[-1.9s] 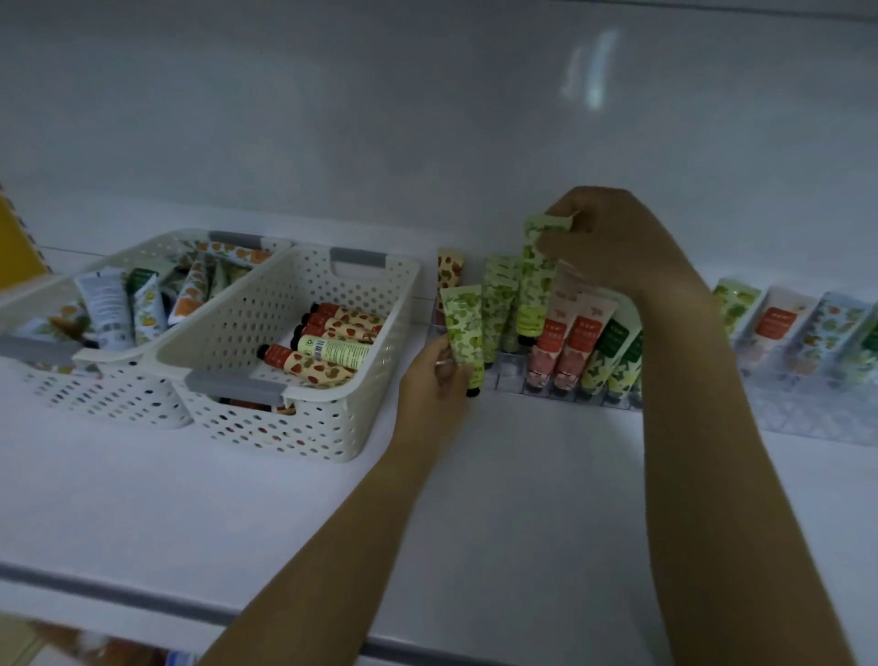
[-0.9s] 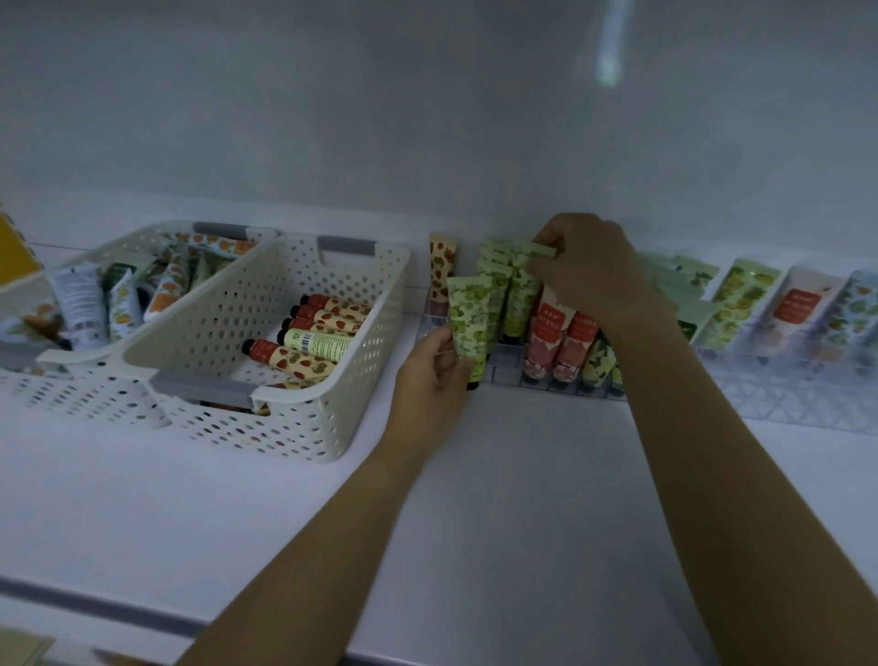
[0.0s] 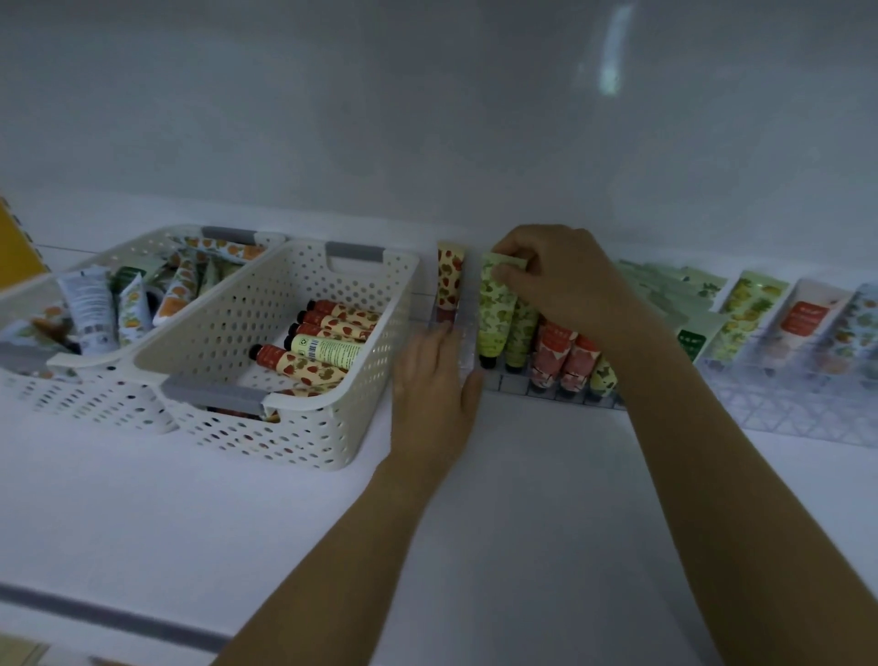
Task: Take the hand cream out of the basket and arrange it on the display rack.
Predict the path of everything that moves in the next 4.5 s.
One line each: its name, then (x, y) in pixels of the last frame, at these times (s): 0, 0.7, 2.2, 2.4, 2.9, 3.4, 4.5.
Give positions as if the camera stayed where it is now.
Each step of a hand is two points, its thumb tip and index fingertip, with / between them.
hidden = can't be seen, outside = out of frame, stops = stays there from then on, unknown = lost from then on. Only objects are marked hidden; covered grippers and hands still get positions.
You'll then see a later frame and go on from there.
light green patterned hand cream tube: (497, 308) (495, 333) hidden (493, 327) stops
light green patterned hand cream tube: (327, 350) (327, 350) (323, 268) (393, 229) (517, 382) (529, 380) (536, 337)
cream strawberry hand cream tube: (299, 367) (299, 367) (320, 362) (319, 363) (432, 226) (478, 351) (477, 347)
left hand: (475, 366)/(462, 336) (482, 387)/(456, 359) (289, 371)/(313, 327) (295, 367)/(317, 336) (434, 249)/(425, 213) (482, 379)/(474, 355) (483, 373)/(476, 348)
right hand: (494, 258)/(488, 246) (496, 284)/(496, 277) (325, 260)/(334, 258) (402, 217)/(396, 214) (515, 372)/(520, 379) (508, 401)/(532, 387) (515, 331)/(551, 350)

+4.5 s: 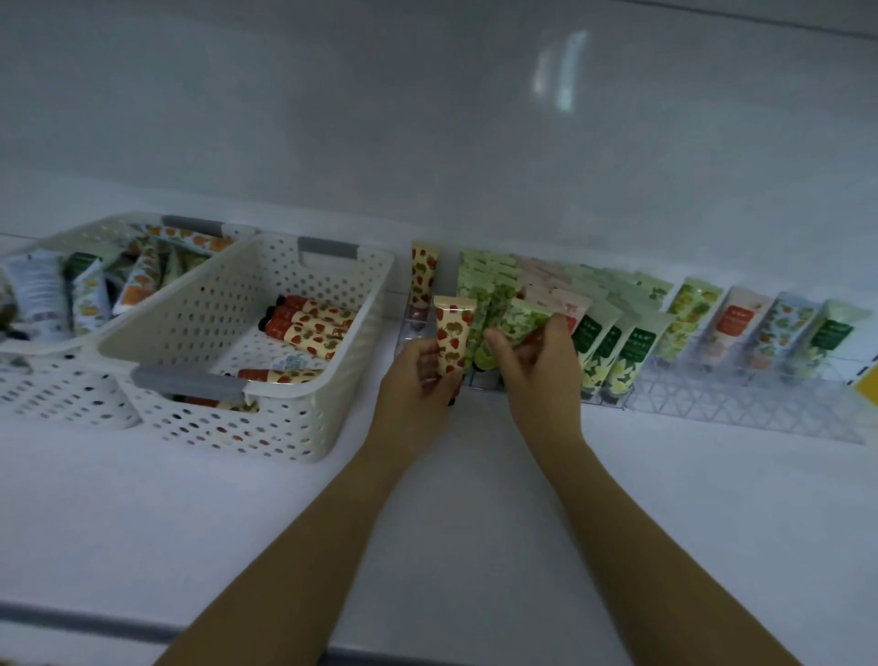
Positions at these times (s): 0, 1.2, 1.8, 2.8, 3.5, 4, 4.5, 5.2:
light green patterned hand cream tube: (509, 332) (498, 328) (485, 336) stops
cream strawberry hand cream tube: (453, 342) (459, 346) (524, 339) (460, 275) (470, 271) (476, 269) hidden hidden
cream strawberry hand cream tube: (313, 327) (313, 327) (313, 327) (313, 327) (313, 327) (327, 297) (340, 273) (416, 264)
left hand: (457, 368)/(450, 343) (461, 370)/(459, 343) (476, 383)/(447, 326) (455, 390)/(441, 337) (454, 389)/(444, 339) unknown
right hand: (489, 326)/(523, 344) (495, 330)/(500, 299) (525, 319)/(544, 302) (449, 240)/(456, 232) (296, 326)/(301, 305) unknown

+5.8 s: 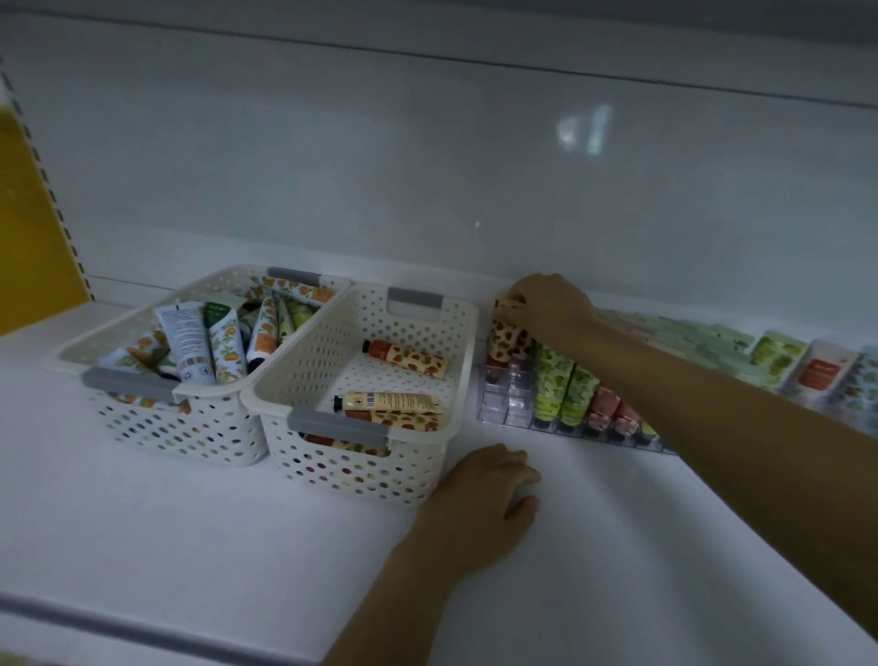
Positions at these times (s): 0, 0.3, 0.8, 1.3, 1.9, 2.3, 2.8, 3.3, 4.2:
cream strawberry hand cream tube: (406, 358) (406, 358) (402, 357) (394, 342) (540, 276) (538, 327) (531, 333) (538, 348) (538, 348)
cream strawberry hand cream tube: (388, 402) (388, 402) (388, 402) (388, 402) (388, 402) (409, 403) (405, 395) (431, 303) (521, 308)
left hand: (538, 483)/(546, 449) (537, 481)/(543, 448) (532, 481)/(535, 458) (536, 470)/(552, 452) (450, 340)/(466, 326) (407, 396)/(409, 382) (395, 394)/(379, 395) (428, 308)/(440, 304) (398, 421)/(399, 414)
right hand: (490, 306)/(512, 313) (487, 287)/(505, 305) (419, 367)/(424, 346) (407, 326)/(413, 318) (541, 252)/(537, 233) (544, 294)/(532, 284) (537, 301)/(527, 293) (458, 287)/(456, 248) (522, 277)/(523, 283)

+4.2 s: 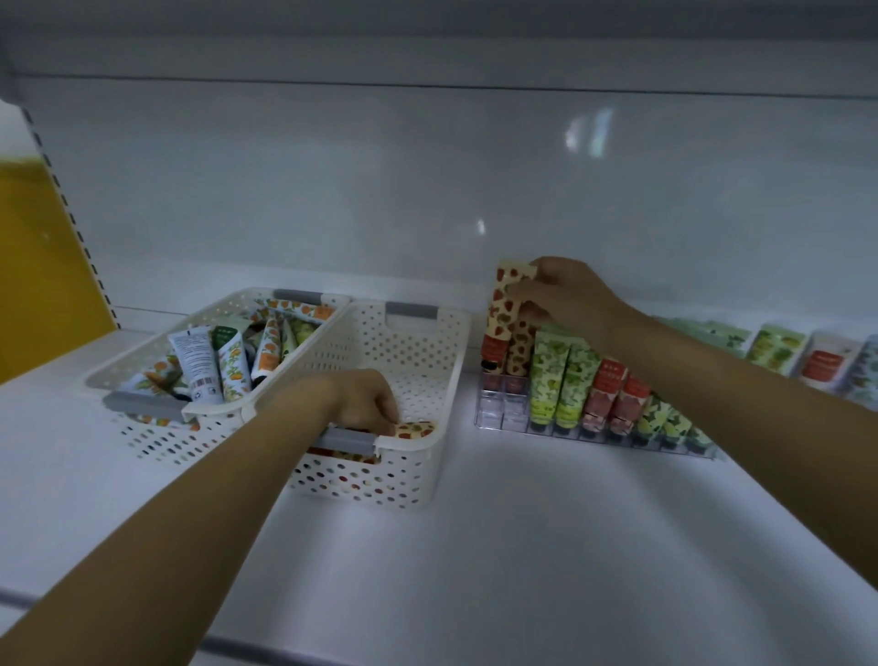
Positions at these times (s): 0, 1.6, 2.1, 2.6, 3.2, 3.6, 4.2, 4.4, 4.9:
cream strawberry hand cream tube: (505, 316) (497, 352) (497, 352) hidden hidden hidden hidden hidden hidden
cream strawberry hand cream tube: (403, 430) (529, 316) (527, 348) (519, 361) (519, 361) (519, 361) (519, 361) hidden hidden
cream strawberry hand cream tube: hidden hidden (379, 432) (371, 350) (342, 303) (345, 282) (504, 332) (499, 353) (500, 361)
cream strawberry hand cream tube: hidden hidden hidden (358, 456) (368, 431) (451, 294) (558, 335) (544, 354) (527, 376)
left hand: (396, 430)/(398, 423) (385, 436)/(391, 427) (356, 450)/(356, 456) (375, 357)/(371, 348) (350, 306)/(348, 298) (357, 288)/(340, 271) (510, 319)/(503, 311) (503, 346)/(500, 335) (502, 354)/(509, 330)
right hand: (506, 286)/(509, 292) (528, 282)/(529, 279) (537, 317)/(537, 309) (425, 334)/(424, 334) (378, 427)/(384, 420) (450, 281)/(450, 270) (557, 311)/(564, 300) (539, 328)/(548, 318) (520, 358)/(521, 316)

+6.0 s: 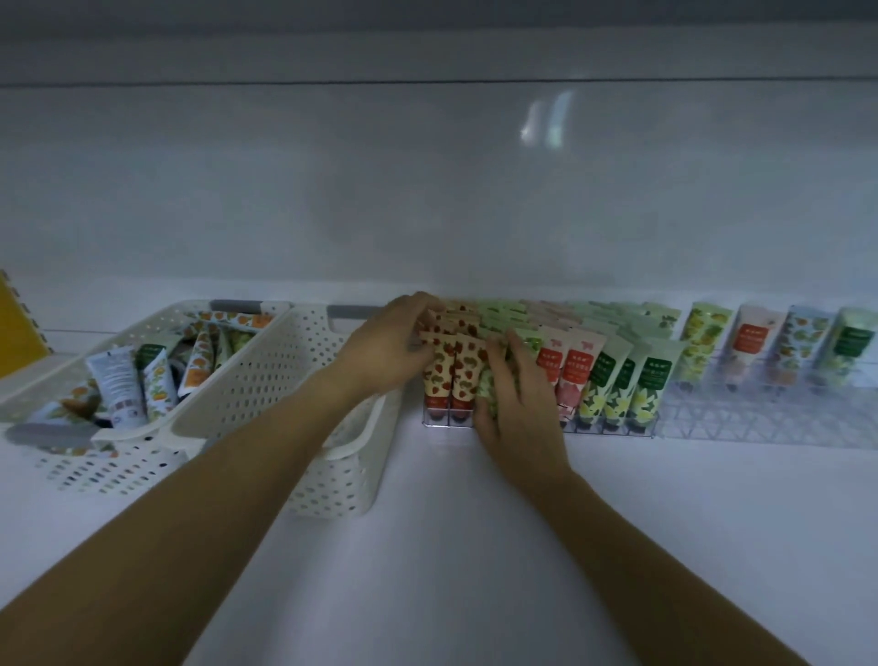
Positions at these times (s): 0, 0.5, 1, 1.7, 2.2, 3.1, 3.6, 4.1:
pale blue orange-print hand cream tube: (119, 387) (119, 384) (119, 380) (73, 358) (349, 286) (786, 376) (719, 368) (710, 364)
pale blue orange-print hand cream tube: (159, 384) (159, 384) (159, 384) (150, 362) (437, 281) (867, 450) (789, 317) (783, 339)
left hand: (435, 340)/(445, 304) (207, 320)/(223, 306) (135, 381)/(106, 360) (93, 359)/(71, 327) (342, 267)/(354, 251) (778, 391)/(807, 380) (707, 377)/(732, 374) (704, 376)/(715, 368)
right hand: (487, 394)/(490, 338) (469, 386)/(470, 340) (195, 359)/(191, 345) (132, 366)/(142, 357) (439, 256)/(423, 259) (865, 454)/(847, 438) (776, 326)/(771, 328) (768, 348)/(777, 343)

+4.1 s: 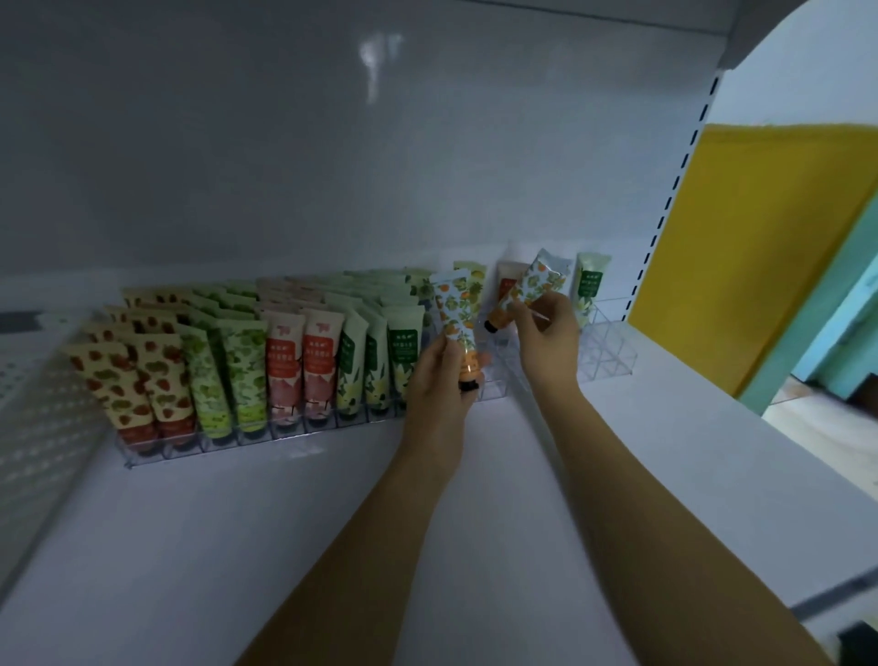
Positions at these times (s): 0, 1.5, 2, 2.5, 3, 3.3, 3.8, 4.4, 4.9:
pale blue orange-print hand cream tube: (458, 327) (497, 329) (492, 323) (598, 287) (568, 296) (561, 300) (561, 300) hidden hidden
pale blue orange-print hand cream tube: (528, 290) (571, 290) (574, 282) (574, 282) hidden hidden hidden hidden hidden
left hand: (456, 340)/(470, 329) (491, 344)/(507, 331) (484, 340)/(504, 326) (541, 397)/(528, 354) (538, 402)/(529, 352) (537, 395)/(527, 349) (205, 290)/(235, 226) outside outside
right hand: (518, 300)/(528, 294) (574, 295)/(584, 259) (492, 278)/(490, 281) (606, 278)/(619, 265) (573, 290)/(584, 273) (572, 288)/(593, 270) (311, 222)/(321, 172) outside outside

